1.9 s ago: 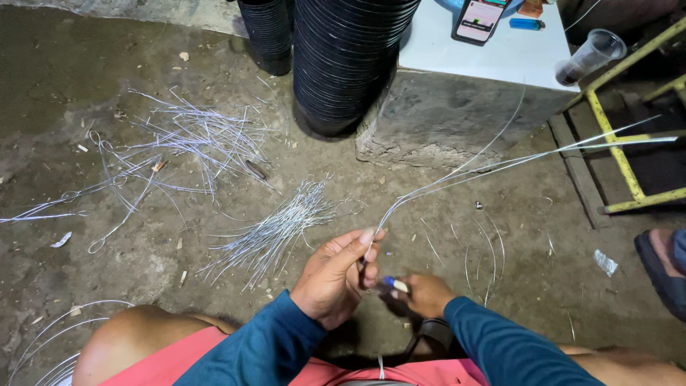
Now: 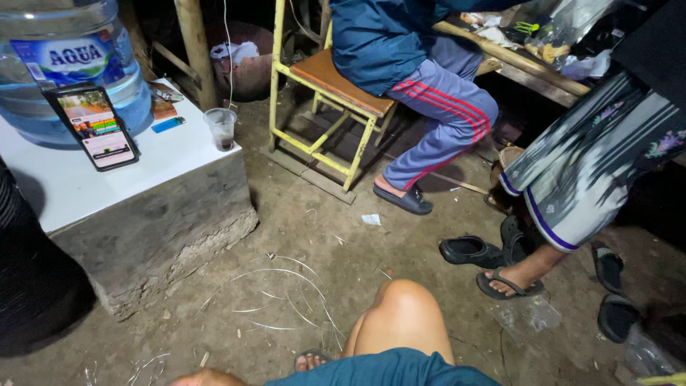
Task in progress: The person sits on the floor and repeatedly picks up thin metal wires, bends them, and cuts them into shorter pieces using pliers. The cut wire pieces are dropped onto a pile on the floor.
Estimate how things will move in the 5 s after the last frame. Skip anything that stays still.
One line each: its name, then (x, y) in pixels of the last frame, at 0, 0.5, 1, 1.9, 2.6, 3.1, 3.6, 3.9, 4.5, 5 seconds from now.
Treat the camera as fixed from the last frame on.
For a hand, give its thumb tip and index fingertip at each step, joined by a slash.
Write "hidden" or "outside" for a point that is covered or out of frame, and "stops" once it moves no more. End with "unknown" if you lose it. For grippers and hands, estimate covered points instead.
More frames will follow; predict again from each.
twisted bunch of thin metal wires: hidden hidden hidden outside outside outside outside outside (202, 379) outside

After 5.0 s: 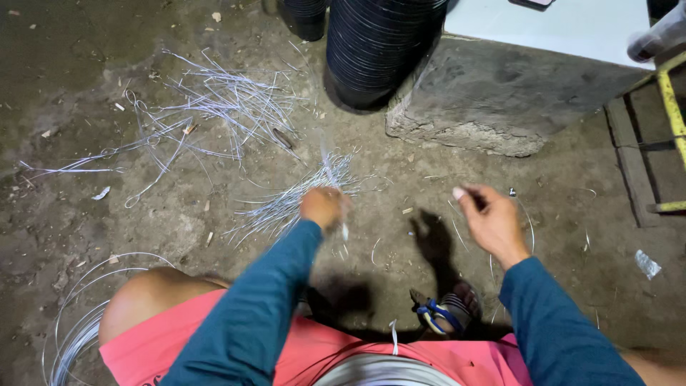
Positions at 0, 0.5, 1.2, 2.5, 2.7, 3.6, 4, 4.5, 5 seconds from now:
twisted bunch of thin metal wires: (334, 198) (306, 164) (262, 112) stops
looped bunch of thin metal wires: hidden hidden hidden hidden hidden (455, 176) (449, 186) (445, 201) (424, 200)
left hand: (343, 200)/(339, 196) (301, 146)/(265, 144) (324, 195)/(316, 182) (355, 194)/(361, 190) (353, 193)/(356, 191) (448, 176)/(441, 127) (440, 206)/(438, 172) (424, 216)/(438, 201) (414, 196)/(423, 195)
right hand: (456, 194)/(462, 186) (410, 285)/(400, 255) (466, 198)/(459, 187) (473, 181)/(469, 174) (487, 226)/(489, 217) (468, 187)/(465, 184) (463, 187)/(455, 189) (463, 198)/(459, 199) (435, 214)/(443, 208)

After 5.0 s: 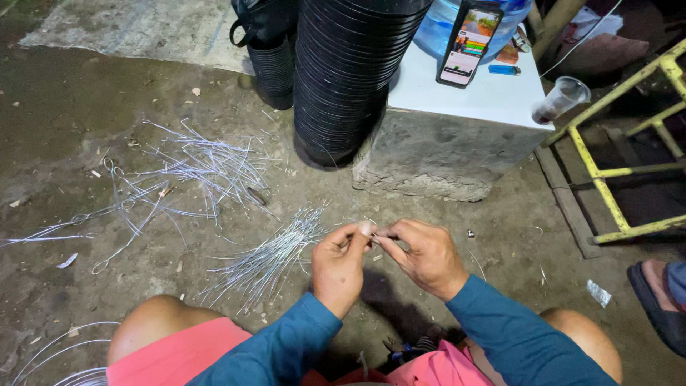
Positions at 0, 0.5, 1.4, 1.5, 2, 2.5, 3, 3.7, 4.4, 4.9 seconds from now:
looped bunch of thin metal wires: (372, 231) (314, 200) (311, 238) (312, 239) (309, 237) (308, 238) (307, 230) (383, 253) (394, 250) (392, 246)
left hand: (365, 228)/(373, 227) (307, 203)/(310, 200) (240, 170)/(248, 156) (235, 169)/(244, 155) (227, 166)/(236, 151) (215, 166)/(229, 155) (221, 169)/(230, 158) (381, 262)/(379, 249) (384, 261)/(387, 249) (381, 255)/(384, 245)
right hand: (379, 240)/(385, 235) (371, 259)/(370, 258) (380, 287)/(380, 292) (381, 286)/(382, 292) (381, 288)/(381, 292) (379, 283)/(373, 277) (371, 262)/(365, 265) (393, 255)/(391, 257) (402, 254)/(405, 264) (400, 252)/(398, 256)

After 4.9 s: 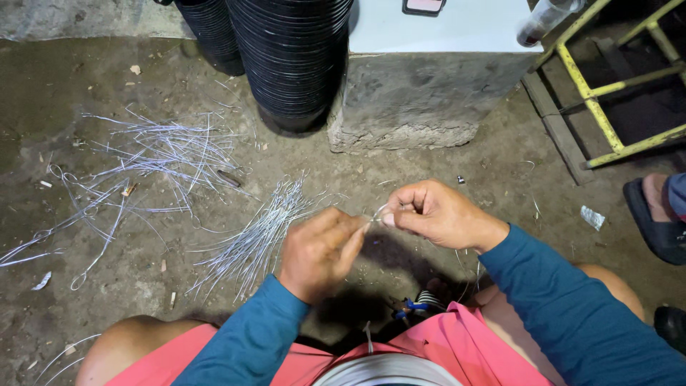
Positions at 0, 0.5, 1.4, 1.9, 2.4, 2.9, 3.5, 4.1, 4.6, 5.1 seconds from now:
looped bunch of thin metal wires: (375, 217) (370, 218) (369, 212) (354, 201) (370, 221) (354, 215) (356, 218) (364, 227) (374, 234) (352, 219)
left hand: (363, 230)/(365, 218) (360, 229)/(361, 224) (355, 222)/(356, 215) (345, 211)/(348, 203) (359, 231)/(361, 222) (343, 224)/(343, 217) (344, 224)/(345, 218) (351, 230)/(354, 225) (360, 245)/(363, 237) (342, 227)/(341, 222)
right hand: (385, 221)/(384, 225) (381, 226)/(377, 216) (408, 198)/(389, 194) (386, 222)/(368, 207) (391, 208)/(385, 199) (368, 267)/(366, 262) (369, 255)/(364, 255) (366, 231)/(362, 233) (374, 204)/(374, 203) (368, 242)/(370, 241)

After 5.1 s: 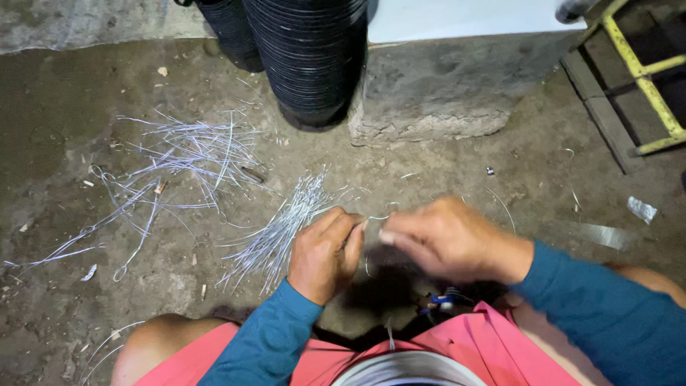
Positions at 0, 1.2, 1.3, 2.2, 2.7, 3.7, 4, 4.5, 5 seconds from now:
blue and white handled pliers: (439, 301) (439, 301) (439, 301) (439, 301) (439, 301) (439, 301) (439, 301) (428, 300) (397, 285)
looped bunch of thin metal wires: (373, 219) (375, 216) (378, 216) (356, 195) (353, 190) (382, 220) (371, 216) (368, 215) (359, 215)
left hand: (363, 227)/(362, 222) (368, 225)/(367, 219) (371, 226)/(374, 223) (356, 197)/(354, 202) (350, 195)/(346, 199) (373, 227)/(374, 222) (363, 226)/(364, 217) (359, 220)/(362, 208) (346, 203)/(357, 204)
right hand: (390, 243)/(392, 242) (397, 252)/(394, 246) (398, 251)/(394, 245) (377, 237)/(375, 244) (387, 234)/(378, 242) (430, 209)/(419, 206) (439, 285)/(443, 269) (450, 325)/(440, 290) (423, 291)/(424, 279)

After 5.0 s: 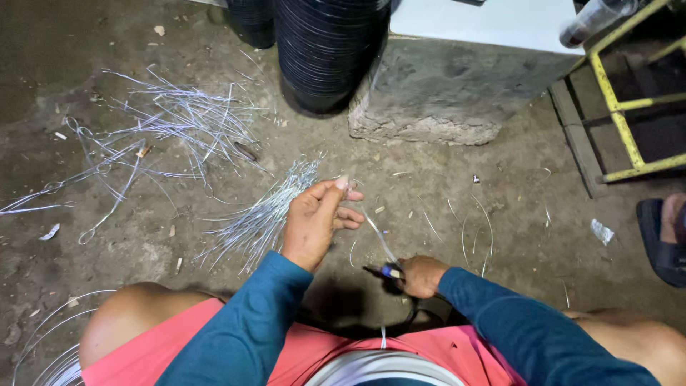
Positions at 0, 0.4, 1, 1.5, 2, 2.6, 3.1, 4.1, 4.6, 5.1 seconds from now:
blue and white handled pliers: (390, 273) (396, 266) (406, 267) (402, 256) (413, 227) (374, 265) (370, 245) (396, 245) (392, 255) (397, 256)
looped bunch of thin metal wires: (356, 202) (353, 196) (315, 141) (309, 142) (348, 191) (340, 188) (353, 187) (363, 177) (388, 175) (388, 173)
left hand: (345, 187)/(354, 190) (327, 175)/(341, 183) (313, 185)/(312, 156) (323, 195)/(312, 161) (380, 230)/(356, 206) (358, 217)/(364, 213) (367, 229)/(375, 230) (365, 226)/(367, 220) (368, 227)/(364, 221) (367, 225)/(369, 225)
right hand: (401, 287)/(402, 275) (400, 271)/(398, 272) (404, 273)/(403, 275) (387, 253)/(394, 232) (398, 218)/(406, 199) (406, 247)/(413, 240) (401, 242)/(398, 224) (403, 247)/(404, 240) (403, 261)/(404, 256) (401, 261)/(408, 258)

